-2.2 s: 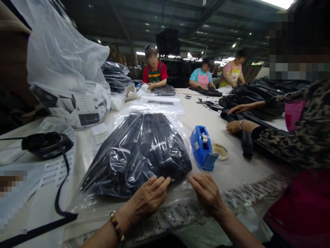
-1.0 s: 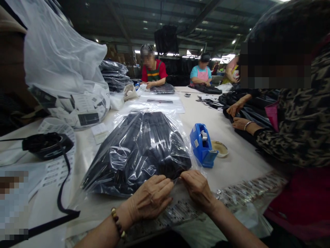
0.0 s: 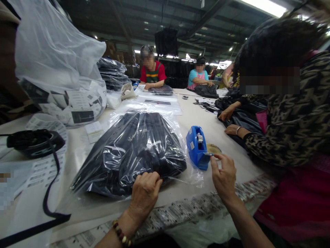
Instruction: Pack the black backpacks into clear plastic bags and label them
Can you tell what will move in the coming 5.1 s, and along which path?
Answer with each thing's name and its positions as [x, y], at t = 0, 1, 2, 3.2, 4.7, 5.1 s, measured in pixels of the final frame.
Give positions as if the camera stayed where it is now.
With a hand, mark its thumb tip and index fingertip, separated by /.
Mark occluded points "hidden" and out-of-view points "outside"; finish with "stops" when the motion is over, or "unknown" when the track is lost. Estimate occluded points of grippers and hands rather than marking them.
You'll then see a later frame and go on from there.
black backpack in clear plastic bag: [135, 152] [134, 152] [131, 153] [132, 153] stops
piece of clear tape: [208, 154] [208, 161] [164, 176] hidden hidden hidden
left hand: [158, 178]/[158, 185] [158, 179]/[157, 185] [159, 181]/[159, 184] [158, 181]/[158, 184] [85, 200]/[88, 207] [90, 199]/[105, 191]
right hand: [211, 158]/[211, 156] [207, 166]/[206, 169] [170, 173]/[171, 178] [173, 196]/[160, 185] [167, 189]/[159, 179] [168, 189]/[160, 180]

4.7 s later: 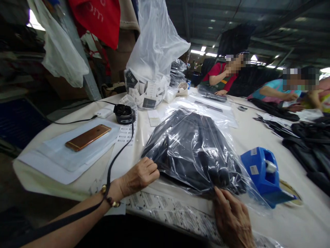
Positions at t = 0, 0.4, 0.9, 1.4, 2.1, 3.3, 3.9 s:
left hand: [156, 170]/[154, 176] [158, 171]/[167, 170] [162, 170]/[164, 173] [163, 173]/[160, 178] [160, 174]/[158, 178] [163, 164]/[156, 170] [164, 164]/[156, 170]
right hand: [220, 202]/[219, 188] [220, 202]/[219, 189] [222, 203]/[220, 189] [183, 195]/[176, 186] [176, 178]/[176, 184] [294, 188]/[289, 191] [293, 184]/[295, 188]

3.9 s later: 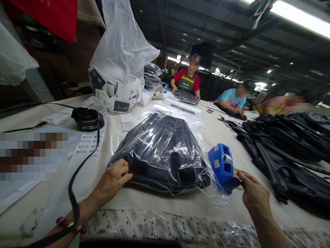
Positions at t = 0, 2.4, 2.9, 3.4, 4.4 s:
black backpack in clear plastic bag: [163, 153] [155, 158] [157, 158] [155, 154] [155, 154]
piece of clear tape: [236, 172] hidden hidden hidden [137, 167]

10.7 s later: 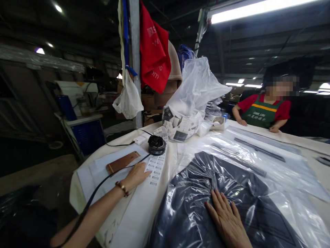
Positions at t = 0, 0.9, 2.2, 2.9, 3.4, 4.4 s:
small white barcode label: hidden hidden [152, 166] [162, 187] [206, 199] [238, 181]
right hand: [213, 215]/[203, 203] [175, 178]/[174, 170] [159, 169]/[161, 169] [181, 195]/[182, 189] [210, 217]/[211, 200] [215, 220]/[210, 196]

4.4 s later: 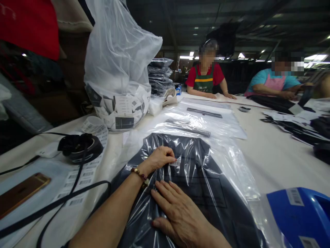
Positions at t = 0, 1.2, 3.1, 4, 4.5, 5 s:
black backpack in clear plastic bag: [178, 189] [178, 189] [164, 208] outside hidden outside
small white barcode label: [175, 163] [174, 163] [168, 176] [154, 186] outside [196, 191]
left hand: [175, 160]/[173, 162] [171, 161]/[172, 161] [89, 222]/[90, 235] unknown
right hand: [154, 226]/[151, 193] [157, 204]/[151, 191] [237, 212]/[235, 218] unknown

